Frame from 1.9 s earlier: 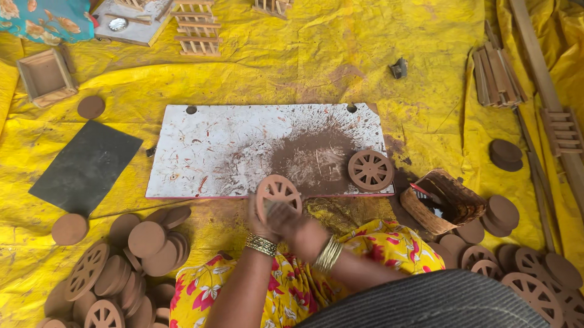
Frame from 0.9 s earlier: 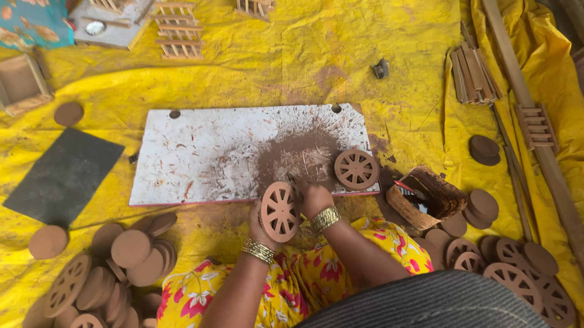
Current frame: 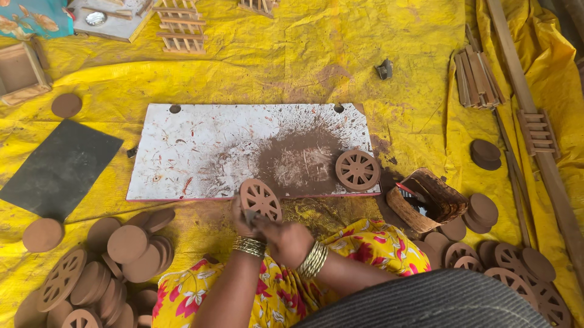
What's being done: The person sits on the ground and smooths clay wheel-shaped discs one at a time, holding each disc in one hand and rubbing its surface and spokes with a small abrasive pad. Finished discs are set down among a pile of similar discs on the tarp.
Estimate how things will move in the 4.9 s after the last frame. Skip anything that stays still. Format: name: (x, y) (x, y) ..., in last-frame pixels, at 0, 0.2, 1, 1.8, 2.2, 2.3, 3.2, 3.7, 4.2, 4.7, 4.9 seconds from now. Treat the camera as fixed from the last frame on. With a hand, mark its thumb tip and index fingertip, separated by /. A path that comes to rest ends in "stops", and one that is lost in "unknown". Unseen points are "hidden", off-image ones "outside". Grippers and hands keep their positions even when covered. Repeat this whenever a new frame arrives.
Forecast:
spoked clay wheel disc: (261, 203) (268, 205) (257, 204) (260, 205) (258, 205) (261, 206) (268, 207) (275, 210) (278, 214) (266, 197) (280, 194)
small grey abrasive pad: (259, 221) (273, 212) (266, 218) (276, 209) (273, 215) (276, 214) (281, 220) (286, 197) (287, 191) (274, 208) (292, 185)
left hand: (238, 194)/(253, 186) (252, 192)/(264, 186) (247, 192)/(256, 185) (238, 197)/(252, 187) (236, 198)/(248, 188) (239, 198)/(251, 188) (245, 200)/(261, 191) (258, 198)/(273, 191) (265, 197)/(279, 192) (248, 191)/(252, 189) (248, 189)/(262, 182)
right hand: (273, 229)/(260, 214) (275, 221)/(270, 203) (273, 228)/(271, 214) (280, 230)/(276, 214) (280, 236)/(278, 225) (281, 235)/(277, 222) (290, 228)/(277, 210) (281, 219)/(281, 195) (276, 215)/(279, 192) (285, 209)/(281, 201) (301, 189)/(296, 183)

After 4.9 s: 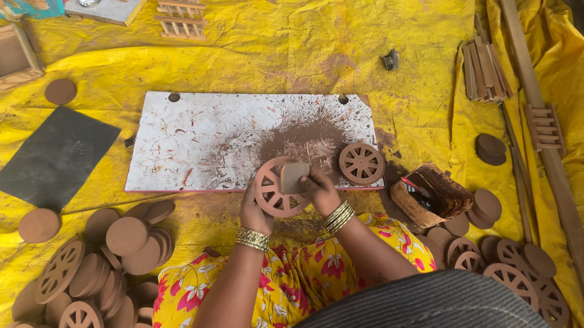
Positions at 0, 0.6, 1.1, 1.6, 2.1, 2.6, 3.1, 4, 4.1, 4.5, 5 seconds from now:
spoked clay wheel disc: (281, 187) (283, 196) (276, 192) (279, 195) (277, 188) (273, 189) (273, 189) (283, 198) (271, 196) (284, 200) (286, 201)
small grey abrasive pad: (294, 178) (303, 173) (291, 181) (291, 188) (267, 200) (270, 199) (270, 199) (290, 186) (280, 192) (291, 184) (301, 177)
left hand: (249, 180)/(263, 173) (265, 194)/(285, 181) (245, 188)/(271, 175) (260, 189)/(277, 180) (253, 183)/(275, 179) (249, 179)/(268, 173) (253, 180)/(268, 176) (269, 189)/(280, 179) (250, 185)/(271, 178) (281, 194)/(286, 176) (283, 193)/(288, 179)
right hand: (303, 181)/(297, 176) (306, 174)/(305, 166) (293, 202)/(287, 173) (290, 203)/(289, 175) (282, 213)/(271, 198) (273, 212)/(268, 188) (273, 204)/(272, 192) (282, 201)/(280, 176) (279, 204)/(271, 186) (282, 201)/(282, 174) (289, 199)/(291, 176)

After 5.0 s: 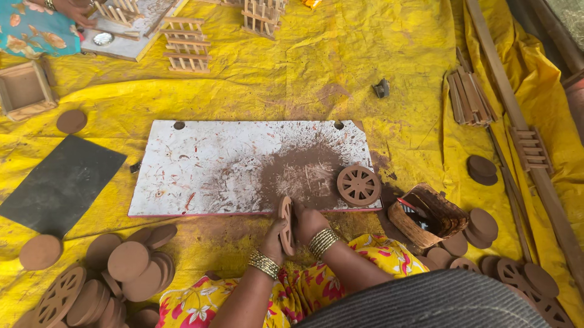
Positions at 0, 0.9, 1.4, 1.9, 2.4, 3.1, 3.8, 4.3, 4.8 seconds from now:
spoked clay wheel disc: (287, 225) (282, 220) (269, 215) (276, 217) (281, 217) (280, 221) (281, 209) (159, 258) outside
small grey abrasive pad: (300, 200) (317, 188) (275, 239) (275, 234) (294, 236) (309, 205) (288, 229) (312, 205) (309, 207)
left hand: (283, 217)/(288, 202) (262, 215)/(275, 200) (255, 208)/(276, 206) (263, 208)/(279, 205) (262, 211)/(287, 209) (263, 210)/(276, 204) (269, 200)/(285, 197) (130, 271)/(144, 238) outside
right hand: (289, 222)/(291, 199) (315, 191)/(311, 186) (281, 238)/(280, 233) (286, 231)/(282, 226) (294, 226)/(290, 223) (302, 220)/(305, 211) (292, 225)/(287, 221) (307, 204)/(309, 200) (305, 208)/(310, 202)

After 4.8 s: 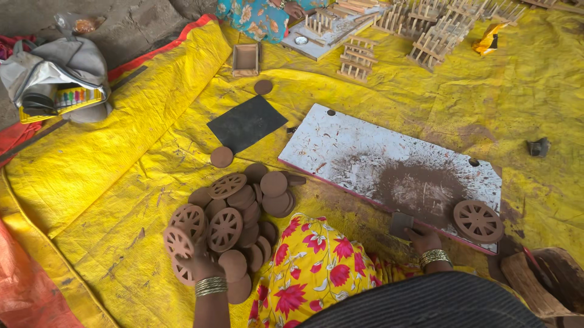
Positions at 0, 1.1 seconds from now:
left hand: (199, 238)/(174, 249) (375, 213)/(373, 207)
right hand: (399, 224)/(404, 222) (424, 229)/(428, 227)

